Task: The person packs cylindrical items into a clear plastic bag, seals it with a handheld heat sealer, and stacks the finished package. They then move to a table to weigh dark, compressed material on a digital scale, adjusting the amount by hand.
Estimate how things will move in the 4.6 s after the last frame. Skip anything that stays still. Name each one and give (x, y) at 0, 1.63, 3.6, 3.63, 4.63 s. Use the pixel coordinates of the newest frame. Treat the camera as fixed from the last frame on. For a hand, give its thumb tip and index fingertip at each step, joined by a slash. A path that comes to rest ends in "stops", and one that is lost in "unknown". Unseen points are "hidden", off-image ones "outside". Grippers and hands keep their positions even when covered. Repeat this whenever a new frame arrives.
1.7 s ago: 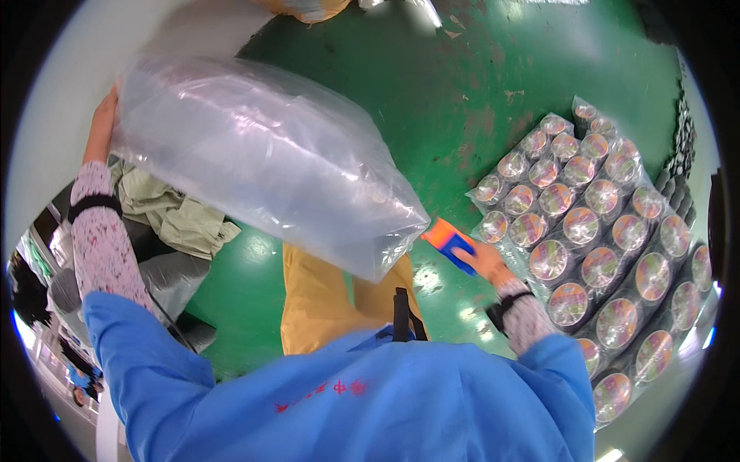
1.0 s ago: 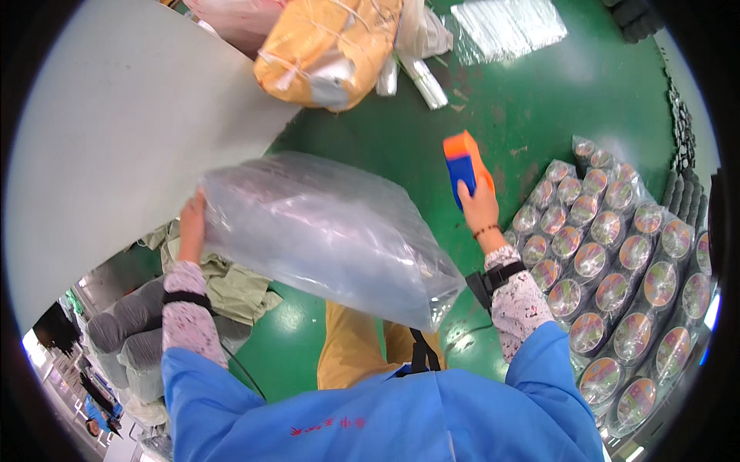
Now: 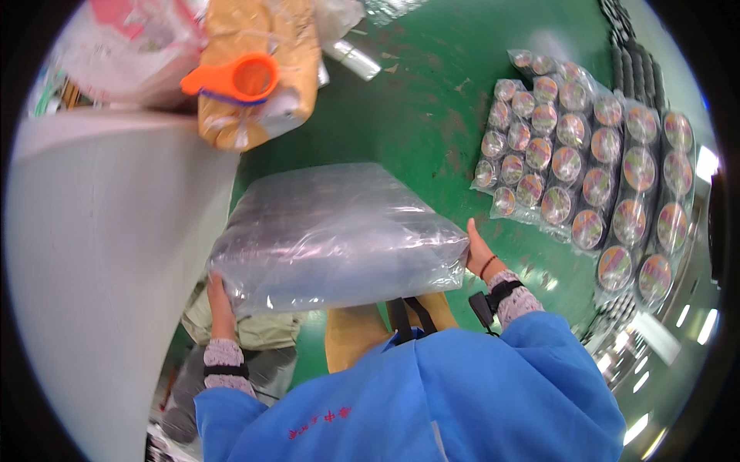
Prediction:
large filled clear plastic bag: (338, 240) (585, 397) (640, 205) (640, 206) (650, 180)
left hand: (211, 273)/(219, 266) (612, 383)/(631, 366) (660, 271)/(662, 259) (660, 272)/(662, 260) (597, 337)/(598, 329)
right hand: (471, 219)/(445, 232) (513, 461)/(515, 456) (662, 258)/(663, 247) (663, 260)/(663, 248) (641, 338)/(644, 338)

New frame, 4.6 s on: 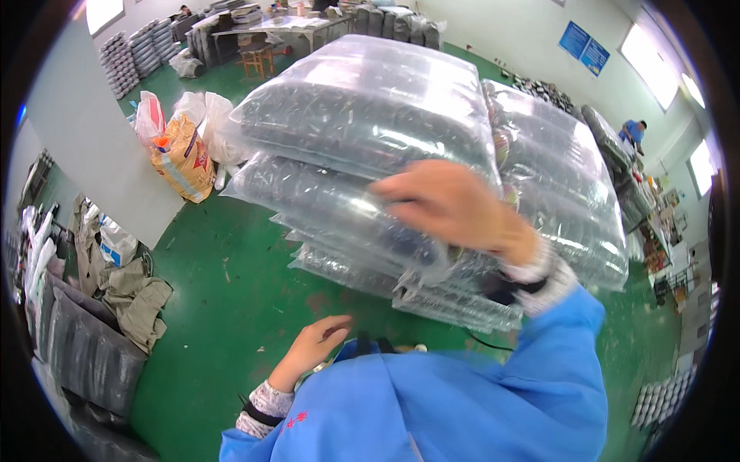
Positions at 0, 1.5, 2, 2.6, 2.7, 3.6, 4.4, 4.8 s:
left hand: (345, 332)/(349, 317) (204, 141)/(207, 145) (232, 110)/(234, 118) (230, 83)/(230, 90) (231, 80)/(231, 87) (218, 63)/(217, 66) (233, 34)/(233, 37) (239, 30)/(240, 32)
right hand: (402, 213)/(385, 191) (300, 186)/(305, 192) (297, 112)/(300, 114) (300, 89)/(303, 91) (307, 96)/(310, 97) (281, 47)/(285, 48) (270, 31)/(271, 32) (265, 30)/(265, 32)

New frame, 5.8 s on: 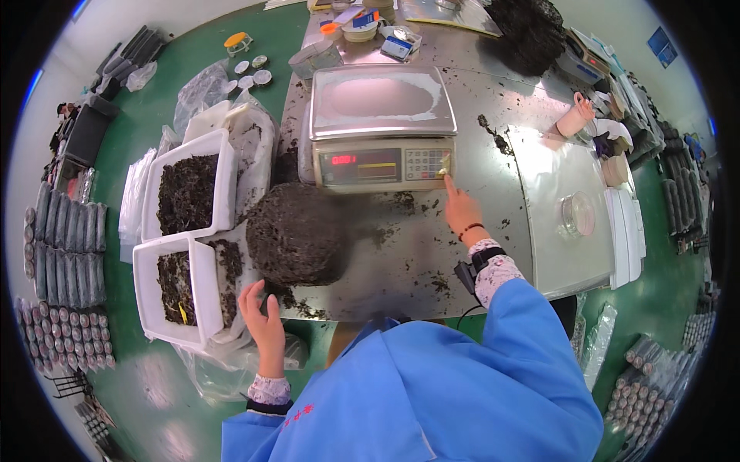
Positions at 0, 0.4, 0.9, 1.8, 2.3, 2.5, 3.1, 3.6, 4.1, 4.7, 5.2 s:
dark round seaweed cake: (294, 233) (294, 233) (281, 230) (376, 104) (376, 104) (376, 104) hidden hidden hidden hidden hidden
dark round seaweed cake: hidden hidden hidden (290, 237) (289, 236) (287, 228) (377, 102) (377, 102) (377, 102) hidden hidden
dark round seaweed cake: hidden hidden hidden hidden hidden hidden (287, 234) (288, 232) (286, 231) (382, 105) (382, 102)
left hand: (272, 299)/(262, 284) (286, 262)/(246, 247) (269, 245)/(249, 230) (278, 261)/(252, 241) (258, 245)/(275, 237) (249, 247)/(261, 235) (288, 268)/(247, 255) (285, 260)/(247, 245) (264, 266)/(245, 257) (378, 145)/(366, 105) (371, 129)/(354, 86)
right hand: (449, 203)/(448, 178) (351, 249)/(344, 221) (321, 260)/(305, 233) (324, 288)/(303, 245) (313, 284)/(296, 236) (322, 212)/(321, 187) (327, 254)/(312, 224) (318, 278)/(301, 252) (319, 228)/(315, 202) (384, 117)/(376, 103) (367, 108)/(362, 100)

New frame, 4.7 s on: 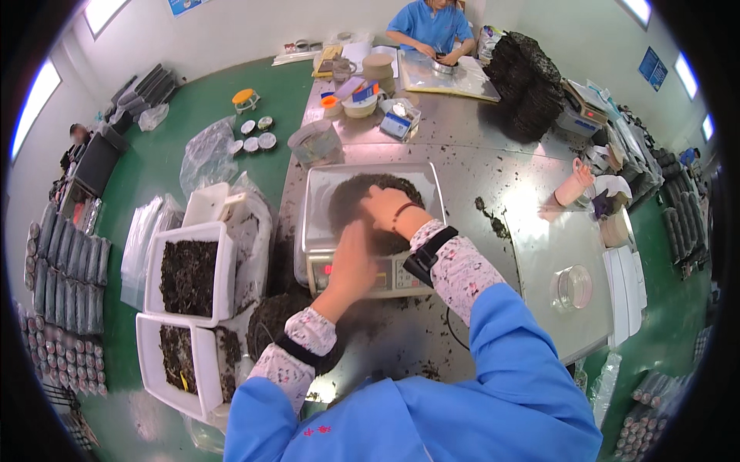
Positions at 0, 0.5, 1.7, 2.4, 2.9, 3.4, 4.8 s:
dark round seaweed cake: (376, 210) (376, 209) (380, 213) (391, 217) (504, 248) (491, 260) (491, 260)
dark round seaweed cake: (283, 329) (283, 329) (283, 329) (283, 329) (283, 329) (285, 337) (366, 209)
left hand: (369, 259)/(358, 219) (364, 239)/(347, 195) (401, 284)/(397, 253) (293, 357)/(286, 341) (271, 356)/(240, 346) (262, 348)/(245, 337) (291, 373)/(286, 362)
right hand: (377, 223)/(369, 207) (360, 213)/(356, 202) (438, 267)/(433, 260) (413, 257)/(405, 238) (491, 279)/(497, 260) (325, 365)/(299, 348) (316, 374)/(313, 358)

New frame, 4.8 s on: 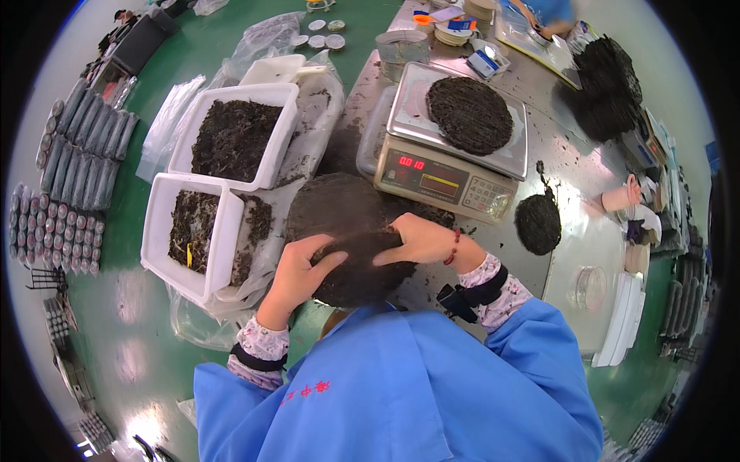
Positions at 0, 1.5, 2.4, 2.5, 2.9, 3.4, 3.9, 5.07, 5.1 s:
torn dark seaweed piece: (361, 268) (391, 199) (398, 264) (402, 258) (406, 275) stops
left hand: (343, 257)/(338, 244) (334, 192)/(342, 191) (345, 245)/(333, 224) (315, 242)/(291, 221) (304, 244)/(275, 223) (304, 241)/(274, 220) (301, 244)/(271, 222) (307, 242)/(279, 220) (307, 242)/(281, 221)
right hand: (376, 263)/(372, 246) (418, 222)/(416, 202) (419, 251)/(415, 242) (413, 245)/(409, 232) (460, 155)/(471, 126) (465, 159)/(477, 129) (464, 162)/(476, 130) (418, 228)/(427, 226) (419, 228)/(428, 226)

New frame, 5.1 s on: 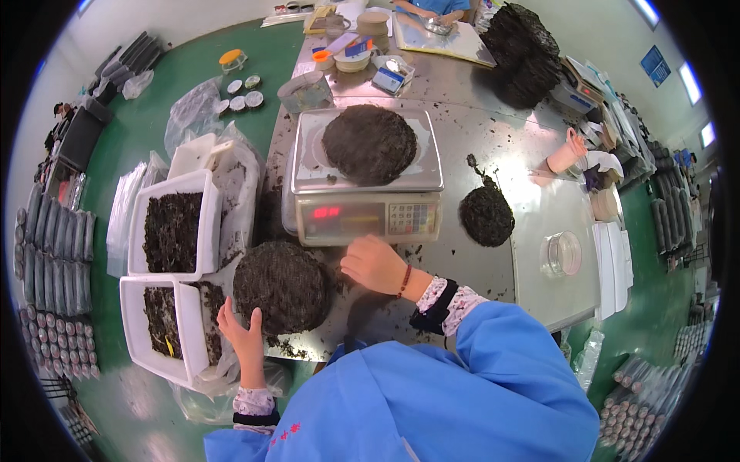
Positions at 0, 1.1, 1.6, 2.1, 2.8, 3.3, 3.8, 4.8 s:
dark round seaweed cake: (370, 144) (370, 144) (430, 189) (481, 211) (480, 217) stops
dark round seaweed cake: (280, 288) (280, 288) (280, 288) (280, 288) (280, 288) (263, 286) (363, 154) (358, 164)
dark round seaweed cake: hidden hidden hidden hidden hidden hidden (281, 286) (297, 237)
left hand: (257, 313)/(228, 300) (253, 313)/(225, 296) (478, 388)/(496, 363) (486, 327)/(497, 307) outside/(377, 451) (237, 331)/(233, 321) (270, 314)/(234, 296) (244, 298)/(253, 285)
right hand: (346, 273)/(353, 269) (348, 222)/(346, 198) (452, 187)/(443, 165) (467, 236)/(478, 216) (312, 324)/(287, 293) (296, 304)/(286, 295) (414, 171)/(406, 168) (325, 257)/(320, 246)

